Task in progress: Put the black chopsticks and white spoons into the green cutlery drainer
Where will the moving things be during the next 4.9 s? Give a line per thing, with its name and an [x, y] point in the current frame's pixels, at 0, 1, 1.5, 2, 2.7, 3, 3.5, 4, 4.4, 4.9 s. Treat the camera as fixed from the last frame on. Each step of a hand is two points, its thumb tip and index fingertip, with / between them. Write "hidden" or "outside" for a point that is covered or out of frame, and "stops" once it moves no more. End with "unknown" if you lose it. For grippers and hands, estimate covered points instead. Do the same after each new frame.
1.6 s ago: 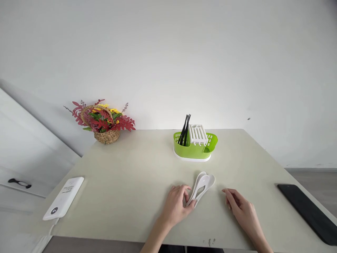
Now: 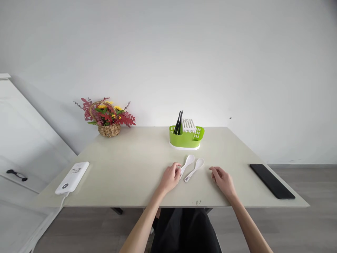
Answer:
white spoon: [186, 164] [182, 154] [178, 151] [170, 152] [166, 159] [171, 163] [178, 165] [180, 167] [182, 168] [187, 172]
left hand: [181, 170]/[182, 168] [175, 162]/[175, 160] [176, 165]/[177, 159] [176, 166]/[175, 159] [176, 164]/[169, 158] [175, 163]/[175, 163] [174, 162]/[179, 162] [169, 160]/[172, 161] [172, 161]/[174, 164] [177, 164]/[180, 171]
right hand: [211, 168]/[209, 171] [212, 169]/[209, 170] [210, 170]/[209, 172] [211, 170]/[210, 173] [207, 172]/[206, 173] [188, 175]/[190, 171] [189, 172]/[187, 174] [189, 172]/[189, 173] [189, 172]/[190, 173] [197, 169]/[195, 172]

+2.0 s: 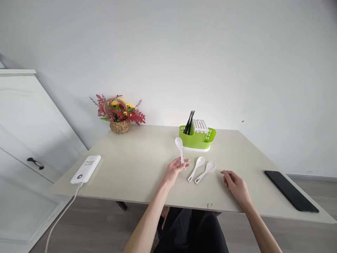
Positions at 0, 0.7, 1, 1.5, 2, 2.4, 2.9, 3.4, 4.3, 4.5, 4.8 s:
white spoon: [181, 150] [176, 157] [182, 161] [189, 163] [191, 166] [193, 167] [199, 171] [170, 141] [184, 128] [185, 131] [187, 130]
left hand: [187, 164]/[186, 158] [187, 162]/[179, 156] [187, 161]/[185, 162] [186, 161]/[189, 161] [180, 158]/[182, 159] [183, 159]/[184, 162] [188, 163]/[191, 170] [169, 145]/[167, 148] [181, 133]/[182, 130] [180, 136]/[183, 131] [183, 135]/[186, 131]
right hand: [223, 172]/[221, 175] [219, 173]/[217, 174] [199, 174]/[200, 171] [201, 172]/[197, 174] [200, 172]/[199, 173] [201, 171]/[201, 173] [209, 169]/[206, 172] [217, 168]/[210, 172] [213, 169]/[209, 171] [213, 169]/[208, 171] [211, 169]/[206, 172]

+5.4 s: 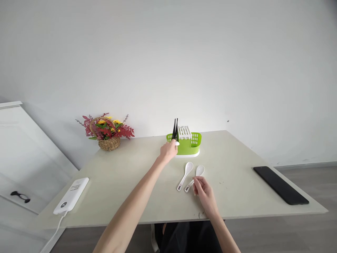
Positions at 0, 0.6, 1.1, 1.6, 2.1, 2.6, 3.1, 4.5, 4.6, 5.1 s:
white spoon: [185, 175] [185, 175] [185, 175] [184, 175] [183, 174] [182, 166] [205, 181] [197, 174] [190, 166] [165, 131]
left hand: [177, 146]/[177, 143] [173, 165]/[174, 164] [184, 175]/[183, 172] [186, 179]/[184, 174] [184, 177]/[183, 171] [181, 170]/[181, 169] [198, 182]/[195, 180] [204, 174]/[200, 166] [197, 164]/[193, 157] [167, 132]/[161, 128]
right hand: [195, 178]/[193, 181] [194, 179]/[193, 183] [194, 180]/[193, 183] [194, 180]/[193, 183] [194, 180]/[193, 184] [194, 180]/[193, 184] [201, 178]/[193, 179] [191, 186]/[191, 196] [188, 187]/[188, 195] [185, 190]/[184, 194]

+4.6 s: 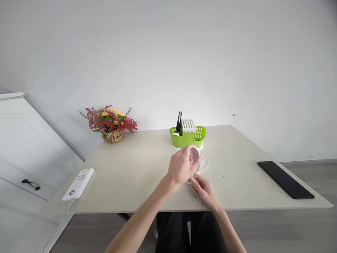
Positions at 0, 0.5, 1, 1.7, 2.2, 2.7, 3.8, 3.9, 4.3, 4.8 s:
white spoon: [194, 157] [169, 122] [169, 130] [173, 132] stops
white spoon: [202, 167] [202, 167] [202, 167] [202, 167] [202, 167] [200, 171] [198, 171] [198, 171] [198, 175] [196, 179]
left hand: [202, 156]/[197, 150] [171, 123]/[165, 119] [171, 129]/[167, 128] [168, 132]/[168, 131] [167, 152]/[169, 155] [172, 155]/[174, 160] [173, 157]/[175, 162] [173, 157]/[175, 162] [175, 158]/[176, 163] [195, 165]/[193, 165]
right hand: [191, 178]/[191, 186] [189, 181]/[186, 185] [188, 182]/[186, 185] [187, 181]/[186, 185] [193, 175]/[191, 181] [196, 176]/[198, 169] [197, 179]/[195, 172] [197, 179]/[195, 173] [198, 180]/[196, 175] [195, 184]/[192, 177]

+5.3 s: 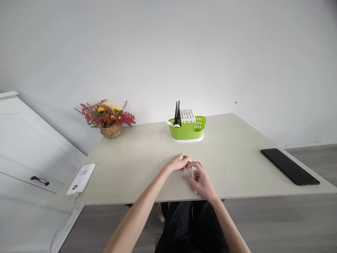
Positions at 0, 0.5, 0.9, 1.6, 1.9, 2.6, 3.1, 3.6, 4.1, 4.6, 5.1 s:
white spoon: [192, 171] [191, 169] [181, 152] [156, 113] [160, 114] [162, 116] [166, 120] [195, 113] stops
green cutlery drainer: [187, 129] [187, 129] [187, 129] [187, 129] [187, 129] [187, 129] [187, 129] [187, 129] [189, 127] [211, 121] [212, 120]
left hand: [192, 159]/[189, 164] [190, 157]/[187, 161] [179, 142]/[177, 143] [148, 110]/[145, 110] [156, 112]/[152, 110] [160, 114]/[157, 111] [166, 119]/[166, 115] [162, 126]/[165, 123] [185, 134]/[173, 124] [206, 132]/[195, 120] [207, 132]/[196, 121]
right hand: [193, 179]/[188, 172] [191, 176]/[191, 170] [188, 171]/[191, 164] [189, 170]/[187, 171] [189, 170]/[187, 171] [186, 171]/[185, 174] [185, 170]/[184, 174] [185, 170]/[184, 174] [183, 167]/[182, 174] [183, 171]/[183, 173] [182, 172]/[182, 174]

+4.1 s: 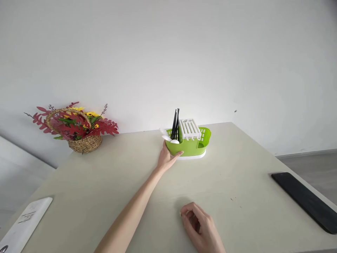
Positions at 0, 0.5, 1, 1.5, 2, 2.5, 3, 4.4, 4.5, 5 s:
green cutlery drainer: [187, 143] [213, 136] [215, 135] [213, 137] stops
left hand: [182, 153]/[167, 138] [207, 149]/[193, 133] [207, 149]/[194, 133] [198, 152]/[186, 136] [179, 142]/[174, 137] [164, 141]/[168, 142] [164, 141]/[170, 143] [162, 147]/[168, 150] stops
right hand: [183, 213]/[181, 219] [181, 214]/[182, 217] [180, 215]/[180, 217] [184, 214]/[182, 219] [179, 205]/[177, 205] [170, 168]/[168, 166] [171, 167]/[168, 156] [172, 169]/[166, 163] stops

